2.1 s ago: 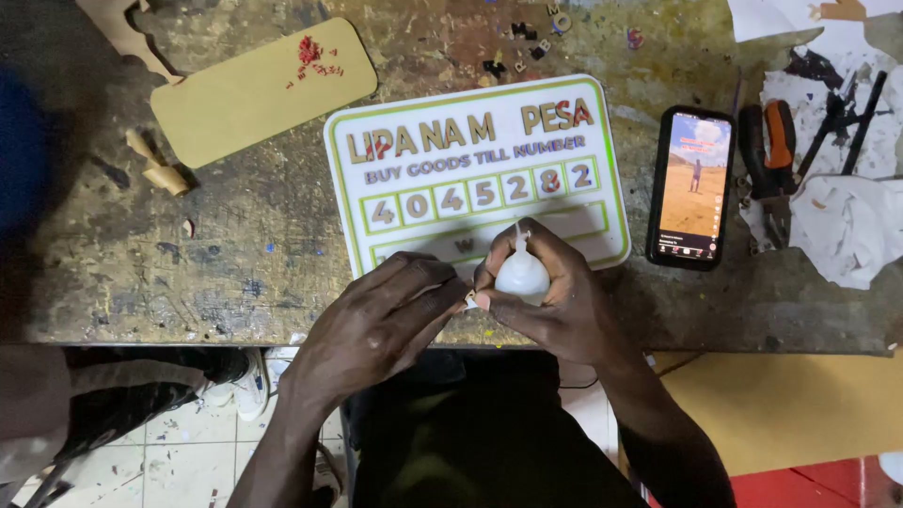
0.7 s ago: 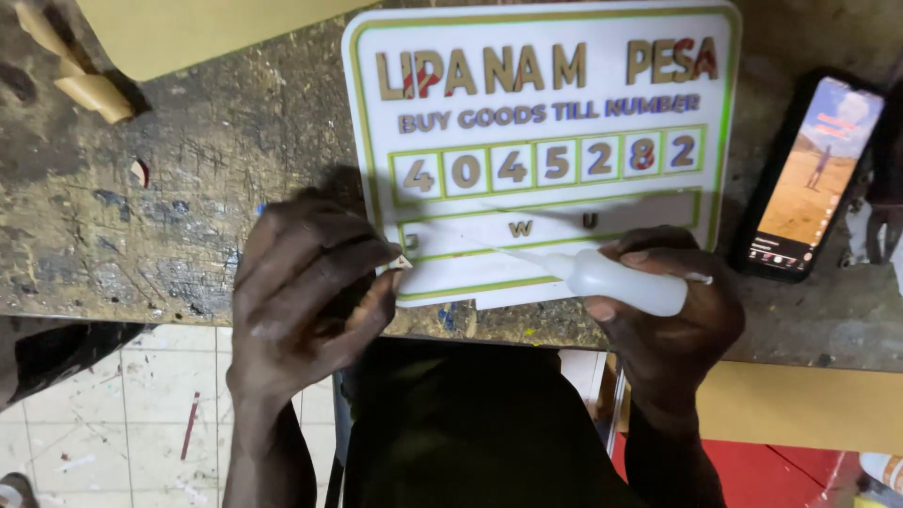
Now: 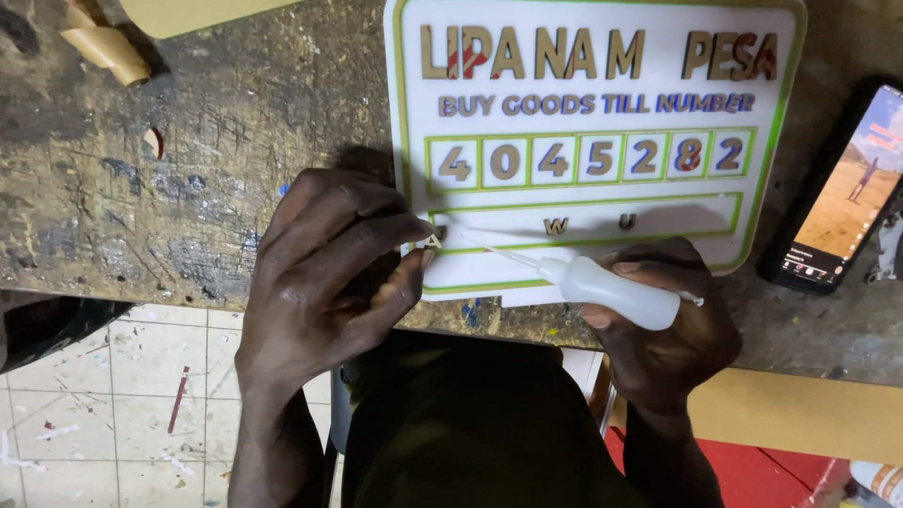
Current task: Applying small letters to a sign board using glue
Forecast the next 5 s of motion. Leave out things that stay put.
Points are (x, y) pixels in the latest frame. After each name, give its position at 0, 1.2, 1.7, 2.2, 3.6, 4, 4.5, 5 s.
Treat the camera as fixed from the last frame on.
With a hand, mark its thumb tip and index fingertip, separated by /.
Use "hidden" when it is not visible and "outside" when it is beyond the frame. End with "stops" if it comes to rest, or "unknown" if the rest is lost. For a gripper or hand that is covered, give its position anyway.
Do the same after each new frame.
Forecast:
white squeeze glue bottle: (615, 291) (604, 290) (605, 289) (609, 286) (615, 292) (609, 290) (644, 288) (770, 204)
small gold letter A: (430, 241) (428, 237) (428, 236) (427, 236) (429, 238) (429, 237) (427, 237) (442, 260)
left hand: (427, 251)/(421, 231) (426, 247)/(420, 226) (425, 247)/(418, 225) (422, 245)/(418, 225) (425, 248)/(418, 227) (424, 250)/(419, 225) (423, 252)/(418, 228) (436, 269)/(433, 252)
right hand: (593, 302)/(630, 277) (578, 299)/(616, 274) (578, 294)/(620, 273) (584, 281)/(621, 271) (594, 304)/(628, 279) (584, 300)/(621, 278) (617, 299)/(665, 278) (727, 228)/(810, 195)

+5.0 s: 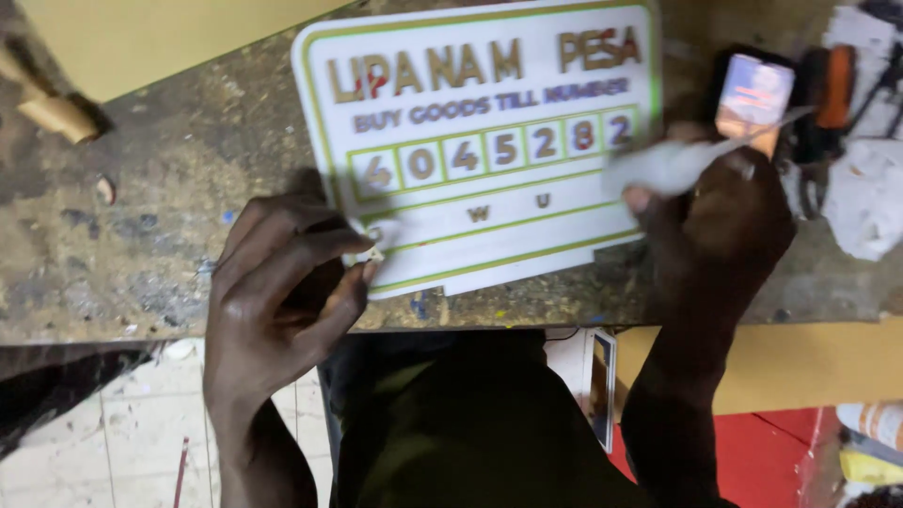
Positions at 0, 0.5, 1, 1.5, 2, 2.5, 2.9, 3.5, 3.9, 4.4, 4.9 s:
white squeeze glue bottle: (660, 168) (716, 73) stops
small gold letter A: (372, 254) (378, 262) (426, 278) (403, 281) (399, 283) (404, 294) (412, 298) (400, 240) (380, 234) stops
left hand: (369, 263)/(364, 248) (375, 273)/(371, 255) (418, 291)/(418, 261) (399, 293)/(390, 278) (396, 295)/(372, 281) (396, 303)/(385, 294) (408, 308)/(394, 293) (353, 287)/(354, 267) (358, 290)/(366, 259) (380, 297)/(379, 253) (383, 294)/(384, 248)
right hand: (632, 195)/(694, 155) (693, 102)/(773, 67) (439, 282)/(434, 278) (418, 290)/(418, 281) (414, 289)/(409, 279) (417, 295)/(413, 288) (420, 294)/(420, 288) (407, 233)/(410, 235) (389, 226)/(397, 227) (383, 228)/(394, 231) (383, 231)/(401, 234)

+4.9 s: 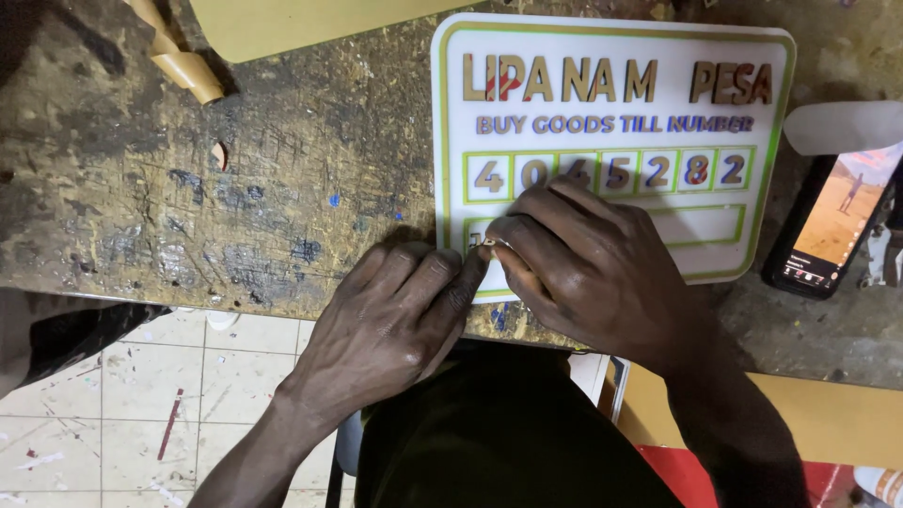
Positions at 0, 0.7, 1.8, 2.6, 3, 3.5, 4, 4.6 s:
left hand: (469, 300)/(482, 255) (472, 301)/(482, 251) (469, 299)/(483, 252) (468, 299)/(483, 254) (467, 294)/(483, 252) (459, 291)/(467, 256) (457, 290)/(483, 249) (463, 287)/(493, 240)
right hand: (494, 240)/(510, 246) (518, 241)/(505, 227) (508, 235)/(504, 235) (507, 234)/(498, 231) (503, 234)/(500, 232) (503, 234)/(502, 230) (515, 240)/(509, 234) (519, 265)/(504, 250)

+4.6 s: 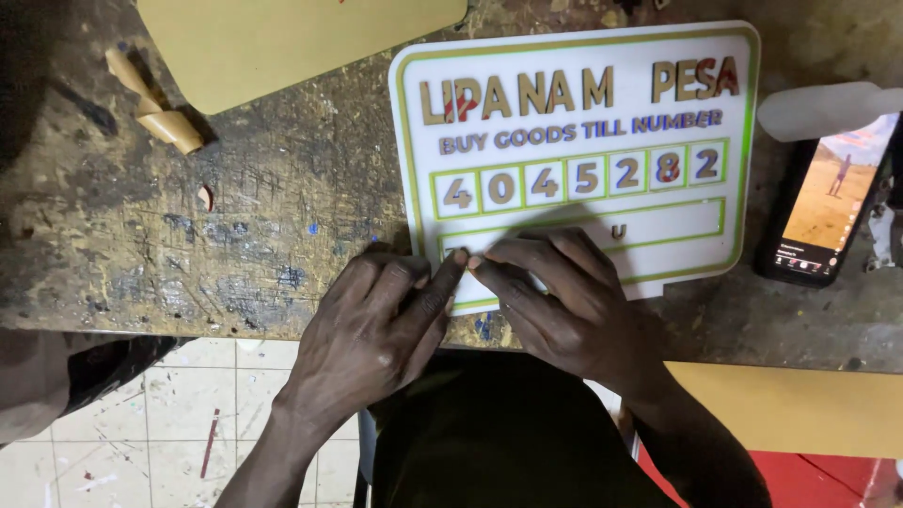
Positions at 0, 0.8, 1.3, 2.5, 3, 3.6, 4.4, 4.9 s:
white squeeze glue bottle: (814, 111) (814, 111) (814, 111) (814, 111) (814, 111) (814, 113) (720, 247) (696, 300)
small gold letter M: hidden hidden outside outside outside hidden hidden (641, 310)
left hand: (444, 300)/(464, 254) (443, 296)/(467, 248) (430, 289)/(428, 265) (556, 265)/(579, 245) (350, 250)/(335, 219) (649, 9)/outside (660, 249)/(676, 234) (661, 336)/(677, 303)
right hand: (490, 277)/(473, 263) (497, 287)/(471, 262) (641, 279)/(631, 269) (819, 166)/outside (791, 165)/outside (797, 127)/(859, 121) (691, 269)/(699, 215) (639, 300)/(676, 273)

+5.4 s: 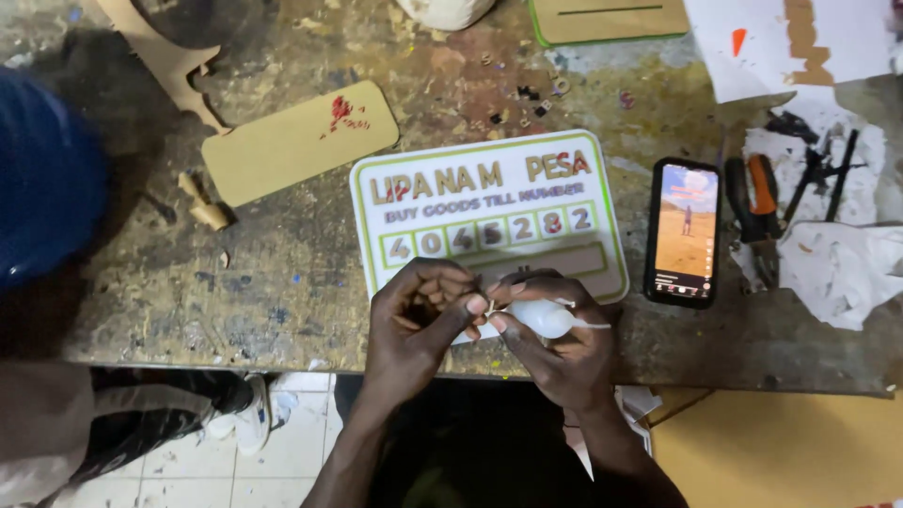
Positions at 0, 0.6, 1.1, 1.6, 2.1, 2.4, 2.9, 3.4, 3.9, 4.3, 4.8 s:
white squeeze glue bottle: (540, 316) (560, 313) (541, 302) (554, 289) (528, 307) (528, 309) (521, 308) (519, 306) (519, 307) (520, 306) (525, 303)
small gold letter M: (490, 309) (497, 304) (404, 298) (383, 305) stops
left hand: (477, 301)/(472, 276) (486, 315)/(491, 301) (400, 309)/(397, 302) (376, 321)/(372, 304) (369, 316)/(367, 299) stops
right hand: (491, 316)/(513, 291) (504, 309)/(529, 290) (509, 305)/(526, 264) (533, 304)/(571, 278) (514, 319)/(528, 294) (512, 320)/(528, 296) (506, 320)/(524, 294) (504, 319)/(522, 294) (504, 320)/(522, 293) (505, 317)/(525, 294) (508, 313)/(530, 291)

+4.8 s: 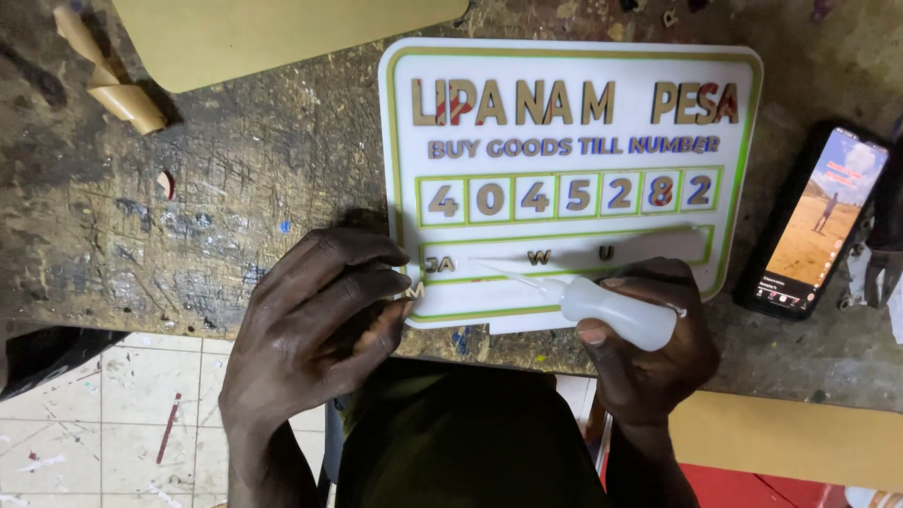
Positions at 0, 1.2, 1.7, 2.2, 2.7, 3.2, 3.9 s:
white squeeze glue bottle: (617, 313) (846, 215) (813, 110) stops
small gold letter M: (415, 291) (439, 306) (449, 296) (455, 299) (473, 280) (464, 259) (463, 260)
left hand: (405, 303)/(401, 282) (431, 318)/(428, 303) (442, 311)/(439, 294) (449, 316)/(450, 279) (453, 304)/(454, 266) (431, 288)/(445, 266) (441, 288)/(453, 259)
right hand: (591, 322)/(616, 288) (819, 234)/outside (840, 184)/outside (470, 302)/(471, 291) (476, 283)/(484, 275) (471, 263)/(479, 262) (468, 265)/(481, 260)

